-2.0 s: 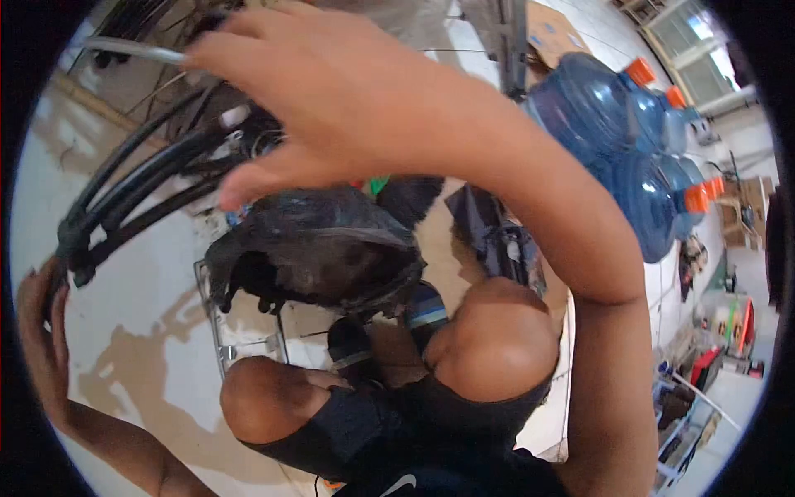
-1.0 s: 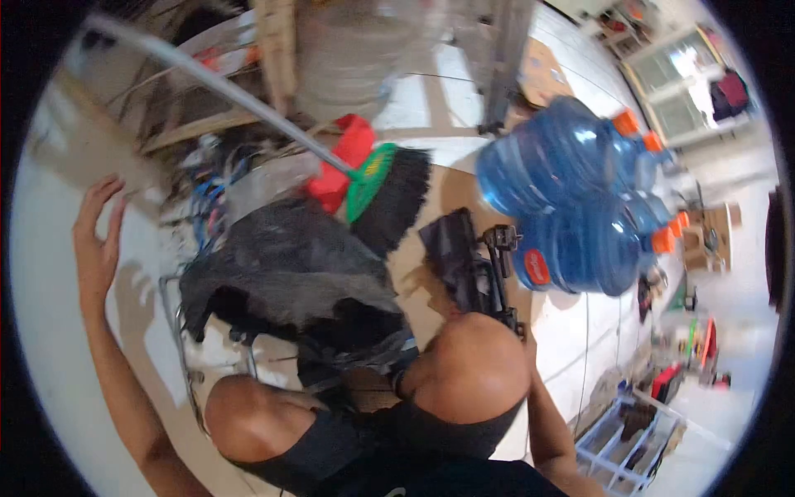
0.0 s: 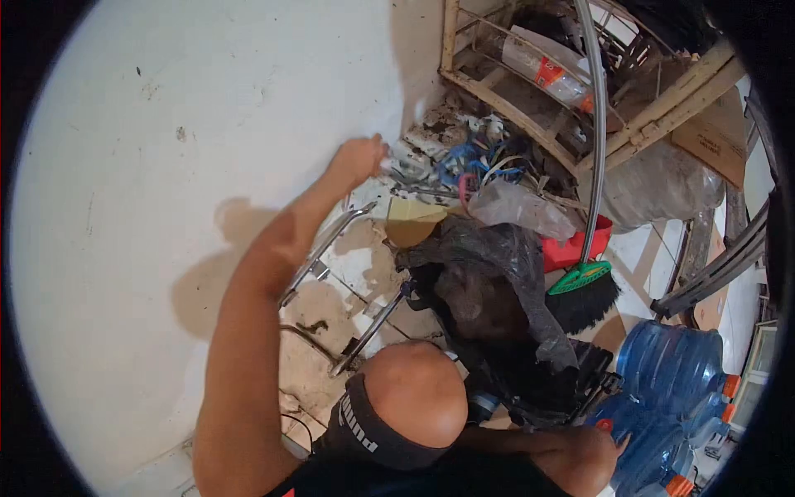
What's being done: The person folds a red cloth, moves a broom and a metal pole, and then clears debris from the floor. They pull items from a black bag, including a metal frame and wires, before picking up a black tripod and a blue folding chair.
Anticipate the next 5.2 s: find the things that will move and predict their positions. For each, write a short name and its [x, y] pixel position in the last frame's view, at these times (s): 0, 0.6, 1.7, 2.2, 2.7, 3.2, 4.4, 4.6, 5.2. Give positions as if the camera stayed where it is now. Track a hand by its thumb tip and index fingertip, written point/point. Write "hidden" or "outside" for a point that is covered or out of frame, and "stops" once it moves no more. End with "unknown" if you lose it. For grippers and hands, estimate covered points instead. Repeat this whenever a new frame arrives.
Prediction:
black plastic bag: [497, 311] [497, 311] [497, 305] [492, 320] [481, 297] [485, 309] [574, 327] [587, 377] [562, 466]
chrome U-shaped metal frame: [338, 288] [338, 288] [338, 288] [338, 288] [338, 288] [338, 288] [338, 288] [301, 331] [331, 305]
silver angled metal bracket: [400, 178] [399, 194] hidden [491, 376] [491, 376] hidden hidden hidden hidden
left hand: [379, 157]/[376, 151] [341, 172]/[337, 170] [484, 280]/[495, 260] [436, 265]/[431, 242] [422, 290]/[425, 263] [425, 308]/[425, 284] [198, 376]/[183, 310] [235, 332]/[226, 290] [280, 325]/[282, 319]
right hand: [609, 431]/[626, 434] [553, 373]/[577, 358] [544, 383]/[563, 337] [512, 441]/[498, 396] [524, 341]/[521, 333] [514, 341]/[502, 318] [607, 390]/[603, 379] [622, 448]/[620, 434] outside

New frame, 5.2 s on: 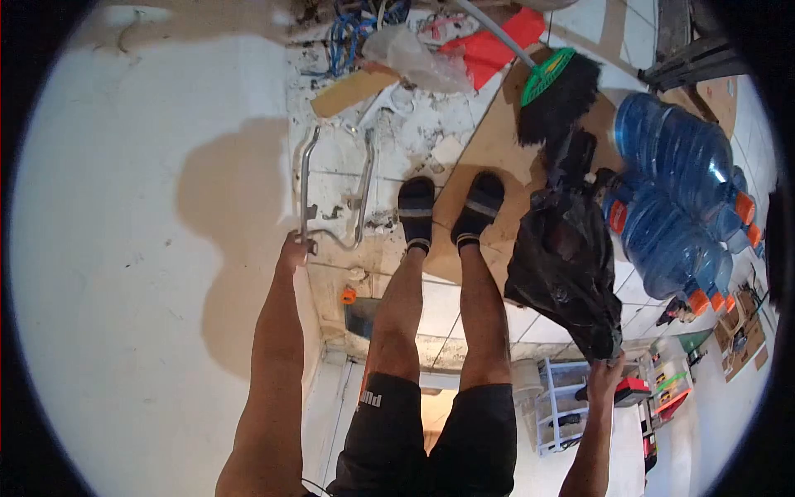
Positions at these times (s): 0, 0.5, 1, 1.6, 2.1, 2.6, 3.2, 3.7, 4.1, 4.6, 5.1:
black plastic bag: [565, 263] [570, 266] [567, 269] [572, 277] [567, 297] [564, 358] [533, 476] [518, 468] [552, 478] [638, 438] [690, 399]
chrome U-shaped metal frame: [333, 193] [355, 214] [355, 214] [355, 214] [356, 206] [347, 209] [346, 311] [668, 425] hidden hidden hidden
white metal bracket with hook: [383, 104] [383, 104] [383, 104] [404, 96] [345, 212] [313, 209] [376, 426] hidden hidden hidden hidden
left hand: [305, 239]/[306, 232] [328, 206]/[322, 201] [343, 118]/[336, 114] [388, 109]/[385, 103] [354, 244]/[340, 235] [322, 255]/[315, 256] [289, 447]/[273, 435] unknown
right hand: [600, 350]/[605, 346] [609, 347]/[617, 340] [609, 349]/[620, 340] [601, 367]/[618, 354] [601, 380]/[607, 373] [572, 425]/[572, 419] [530, 494]/[525, 493] [511, 482]/[506, 474] [572, 467]/[565, 465] [645, 433]/[640, 432] [692, 402]/[688, 402]

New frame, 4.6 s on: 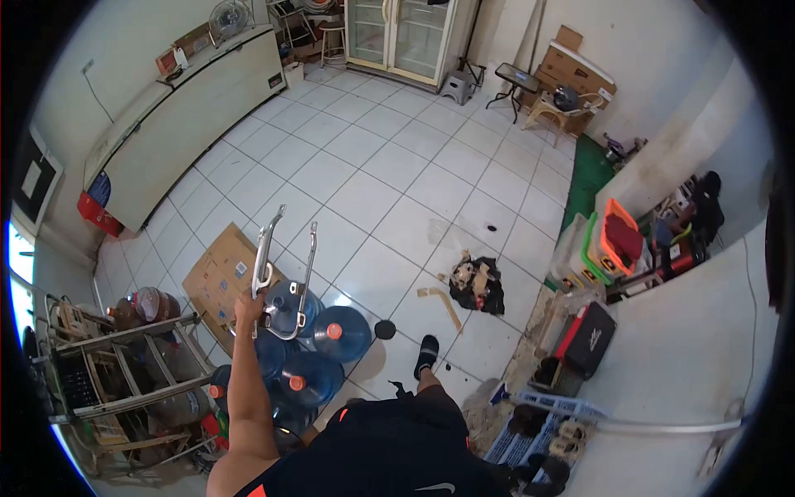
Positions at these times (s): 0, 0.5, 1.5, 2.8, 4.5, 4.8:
black plastic bag: [495, 448] [522, 318] [434, 135] [335, 32] [300, 37] [299, 38]
chrome U-shaped metal frame: [286, 283] [307, 245] [294, 125] [288, 70] [305, 46] [297, 37]
white metal bracket with hook: [263, 255] [290, 205] [284, 103] [278, 59] [297, 42] [298, 32]
left hand: [262, 289]/[256, 296] [295, 232]/[288, 241] [291, 113]/[290, 118] [286, 60]/[287, 63] [306, 34]/[304, 37] [299, 30]/[297, 31]
right hand: [502, 431]/[508, 433] [531, 300]/[537, 303] [438, 119]/[444, 121] [336, 8]/[333, 10] [302, 28]/[303, 28] [312, 35]/[314, 37]

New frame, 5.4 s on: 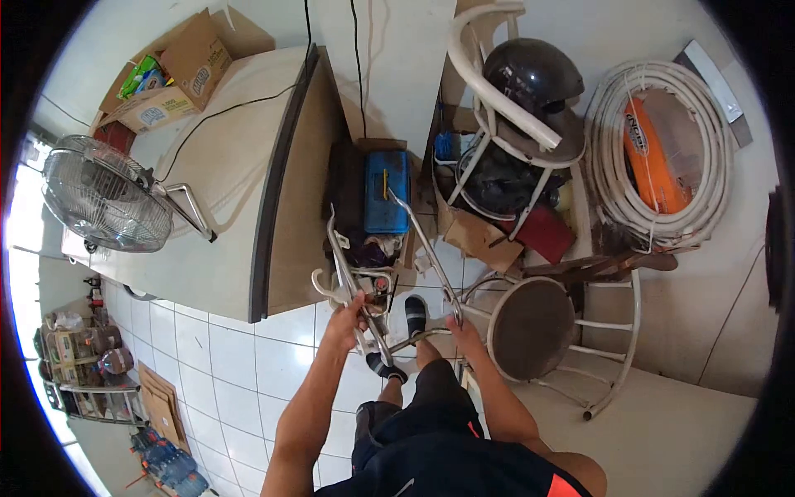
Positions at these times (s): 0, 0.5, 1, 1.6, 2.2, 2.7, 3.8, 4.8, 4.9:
chrome U-shaped metal frame: [404, 292] [429, 239] [426, 158] [435, 155] [433, 158] [441, 158] [443, 159] [434, 115] [438, 117]
white metal bracket with hook: [340, 273] [335, 263] [330, 316] [339, 324] [347, 323] [347, 334] [347, 325] [348, 309] [348, 305]
left hand: [361, 291]/[371, 299] [345, 279]/[355, 294] [339, 323]/[353, 335] [349, 331]/[362, 342] [357, 333]/[368, 344] [357, 342]/[367, 351] [359, 332]/[369, 342] [359, 317]/[368, 327] [358, 314]/[367, 324]
right hand: [460, 313]/[448, 318] [459, 229]/[462, 242] [431, 124]/[435, 128] [435, 114]/[440, 115] [430, 118]/[436, 118] [442, 115]/[451, 114] [463, 120]/[468, 121] [437, 130]/[447, 115] [446, 134]/[454, 117]

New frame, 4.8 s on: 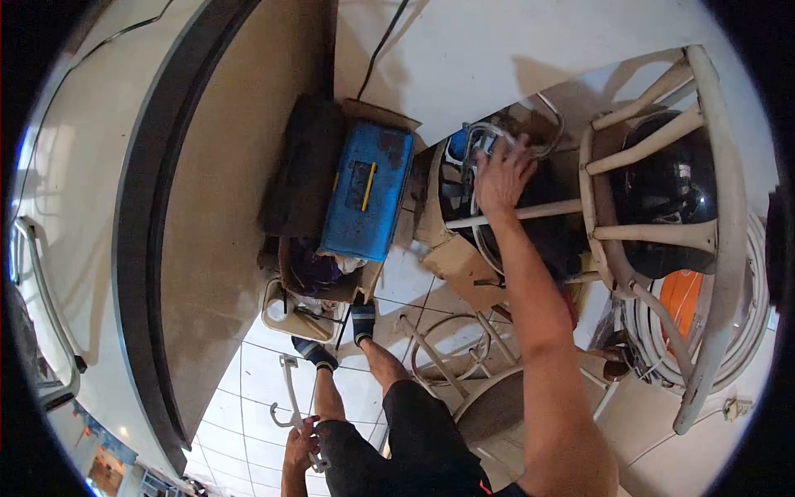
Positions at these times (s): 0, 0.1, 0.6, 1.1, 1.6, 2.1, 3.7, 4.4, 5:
white metal bracket with hook: [292, 398] [292, 394] [329, 301] [495, 223] [501, 153] hidden hidden hidden hidden
left hand: [308, 420]/[319, 421] [308, 418]/[318, 420] [337, 341]/[352, 349] [402, 286]/[399, 273] [297, 412]/[301, 409] [288, 495]/[285, 489] outside outside outside
right hand: [497, 152]/[526, 137] [504, 159]/[530, 141] [400, 319]/[404, 300] [477, 270]/[461, 269] [520, 156]/[499, 154] [316, 434]/[316, 419] [149, 496]/[149, 493] [126, 470]/[124, 467] [124, 477]/[123, 475]

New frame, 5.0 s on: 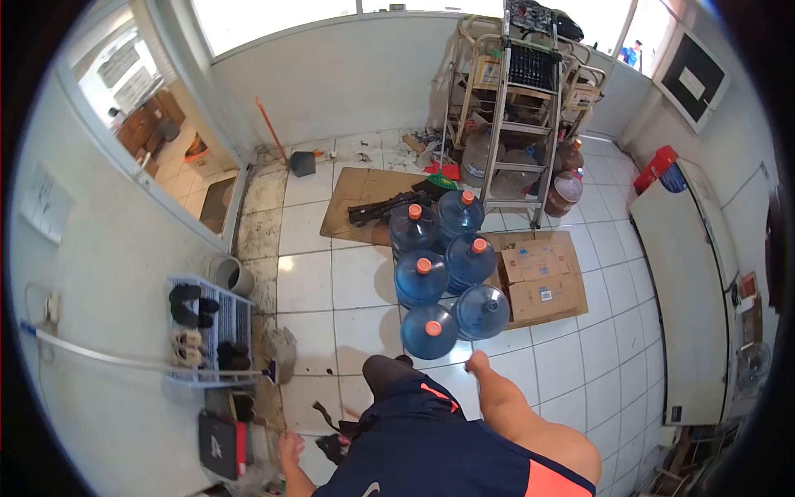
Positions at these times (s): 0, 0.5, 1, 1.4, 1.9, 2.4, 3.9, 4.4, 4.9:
clear plastic bottle with red label: hidden hidden hidden [471, 126] [471, 126] [471, 126] [428, 120] [410, 123] [410, 123]
white paper sheet: hidden hidden hidden hidden [486, 131] [486, 131] [486, 131] [483, 131] [463, 125]
left hand: [290, 430]/[294, 431] [234, 327]/[234, 328] [216, 208]/[215, 212] [248, 118]/[249, 119] [274, 118]/[273, 123] [364, 113]/[366, 114] [389, 122]/[393, 122] stops
right hand: [466, 363]/[471, 363] [346, 234]/[354, 228] [348, 230]/[355, 233] [340, 197]/[336, 199] [376, 117]/[379, 122] [413, 129]/[421, 128] [425, 123]/[436, 126] [461, 123]/[468, 120] [444, 117]/[447, 115]

